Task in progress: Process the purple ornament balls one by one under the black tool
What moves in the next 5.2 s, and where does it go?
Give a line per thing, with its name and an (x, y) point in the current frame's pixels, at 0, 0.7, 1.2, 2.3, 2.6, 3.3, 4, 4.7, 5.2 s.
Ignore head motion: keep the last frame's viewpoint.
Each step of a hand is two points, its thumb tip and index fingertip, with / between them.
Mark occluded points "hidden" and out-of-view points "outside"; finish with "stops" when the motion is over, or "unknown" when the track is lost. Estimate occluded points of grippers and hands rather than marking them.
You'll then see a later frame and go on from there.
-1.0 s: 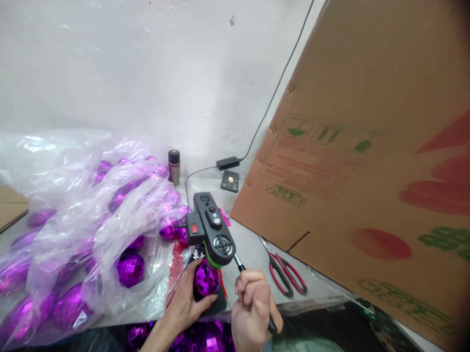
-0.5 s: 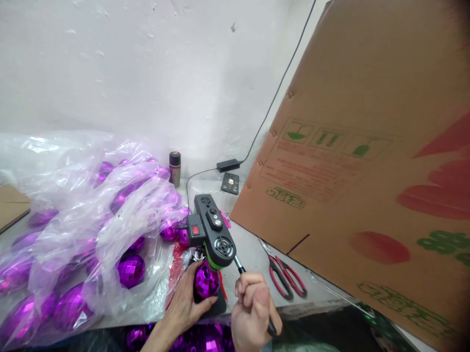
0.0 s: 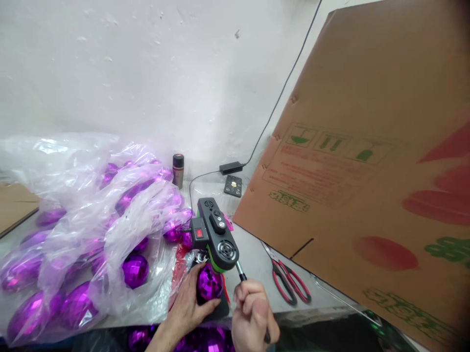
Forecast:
black drill press lever: (253, 302) (268, 289) (263, 295) (268, 288) (267, 287) (266, 289) (263, 294) (261, 297) (260, 298)
purple faceted ornament ball: (210, 284) (204, 303) hidden hidden hidden hidden hidden hidden hidden
purple faceted ornament ball: (135, 271) (135, 271) (135, 271) (195, 283) (205, 286) (206, 285) stops
left hand: (212, 299)/(204, 265) (208, 330)/(198, 284) unknown
right hand: (263, 296)/(244, 318) (271, 267)/(257, 300) (266, 276)/(253, 305) (270, 265)/(257, 302) (270, 267)/(257, 304) (271, 271)/(256, 307) (267, 281)/(252, 309) (268, 287)/(249, 314) (267, 289)/(248, 314)

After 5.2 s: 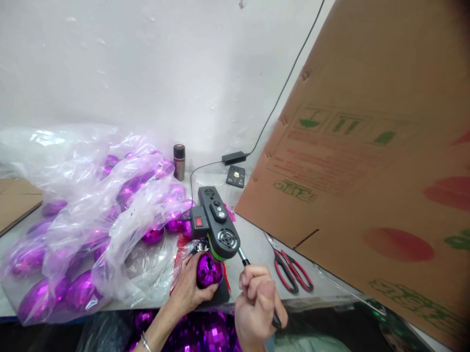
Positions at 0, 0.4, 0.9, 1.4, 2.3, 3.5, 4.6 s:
black drill press lever: (258, 287) (258, 288) (258, 287) (248, 290) (259, 284) (265, 281) (266, 280)
purple faceted ornament ball: (152, 234) (152, 234) (152, 234) (152, 234) (152, 234) (171, 258) (205, 271)
left hand: (210, 285)/(204, 253) (211, 285)/(204, 252) (211, 283)/(204, 252) (213, 283)/(205, 252) (165, 326)/(163, 304) (163, 249)/(177, 252) (208, 283)/(197, 252)
right hand: (266, 279)/(245, 302) (266, 279)/(246, 302) (266, 279)/(246, 301) (259, 292)/(237, 305) (265, 271)/(248, 296) (268, 262)/(252, 293) (267, 264)/(253, 295)

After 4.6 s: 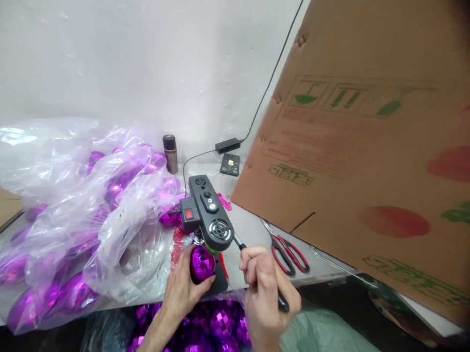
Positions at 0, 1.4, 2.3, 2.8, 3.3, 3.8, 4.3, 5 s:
black drill press lever: (261, 273) (255, 279) (254, 279) (247, 283) (256, 279) (255, 279) (255, 278) (260, 272)
purple faceted ornament ball: (203, 263) (207, 263) (206, 264) (206, 264) (178, 331) hidden hidden hidden
purple faceted ornament ball: (168, 216) (168, 216) (168, 216) (168, 216) (168, 216) (164, 219) (161, 236) (198, 264)
left hand: (207, 274)/(195, 244) (213, 275)/(203, 246) (213, 273)/(203, 244) (215, 272)/(204, 243) (190, 344)/(179, 304) (170, 221)/(170, 216) (157, 222)/(162, 223) (205, 274)/(189, 248)
right hand: (262, 256)/(247, 290) (264, 271)/(242, 296) (262, 273)/(239, 295) (256, 277)/(238, 295) (260, 264)/(244, 290) (257, 264)/(244, 290) (260, 263)/(245, 291) (260, 250)/(249, 287)

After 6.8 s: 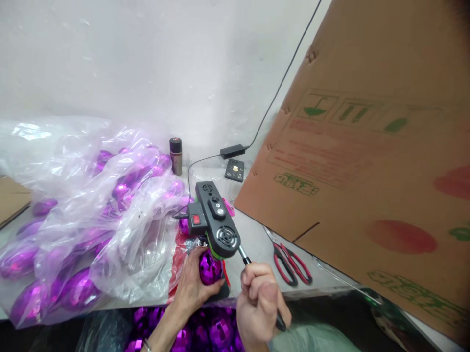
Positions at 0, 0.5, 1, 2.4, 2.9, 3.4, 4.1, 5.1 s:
purple faceted ornament ball: (186, 225) (186, 225) (186, 225) (186, 225) (186, 225) (181, 234) (172, 248) (206, 273)
right hand: (269, 279)/(247, 304) (266, 279)/(246, 302) (267, 280)/(247, 304) (263, 272)/(247, 297) (261, 273)/(246, 297) (262, 275)/(245, 299) (269, 265)/(251, 295) (266, 268)/(253, 299)

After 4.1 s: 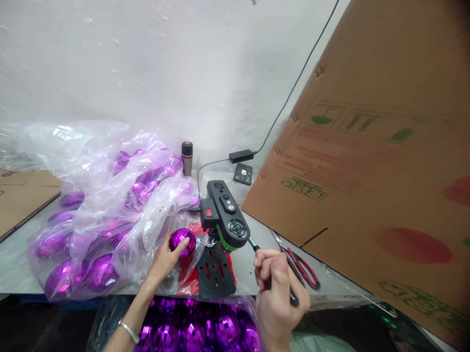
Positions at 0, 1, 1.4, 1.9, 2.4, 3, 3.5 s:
black drill press lever: (273, 272) (272, 274) (273, 273) (270, 276) (269, 277) (268, 279) (261, 281)
purple faceted ornament ball: (183, 242) (213, 269) (217, 265) stops
left hand: (187, 239)/(180, 232) (215, 281)/(208, 250) (222, 278)/(213, 246) stops
right hand: (276, 255)/(259, 283) (273, 259)/(260, 287) (274, 261)/(261, 290) (278, 264)/(257, 291) (277, 268)/(256, 294) (276, 268)/(255, 293) (274, 274)/(252, 296)

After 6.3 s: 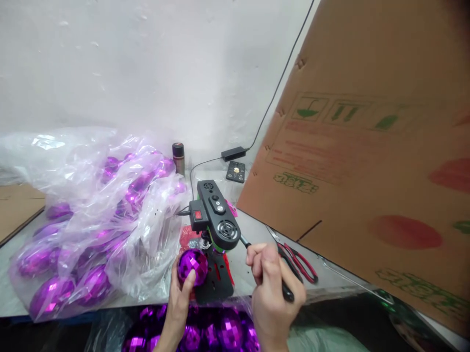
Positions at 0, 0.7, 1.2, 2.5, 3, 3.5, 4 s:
black drill press lever: (267, 269) (266, 267) (265, 271) (260, 278) (260, 279) (252, 284) (265, 270)
right hand: (268, 246)/(257, 283) (268, 244)/(257, 283) (267, 252)/(253, 287) (267, 269)/(247, 293) (268, 271)/(248, 294) (262, 276)/(244, 298) (264, 252)/(253, 284)

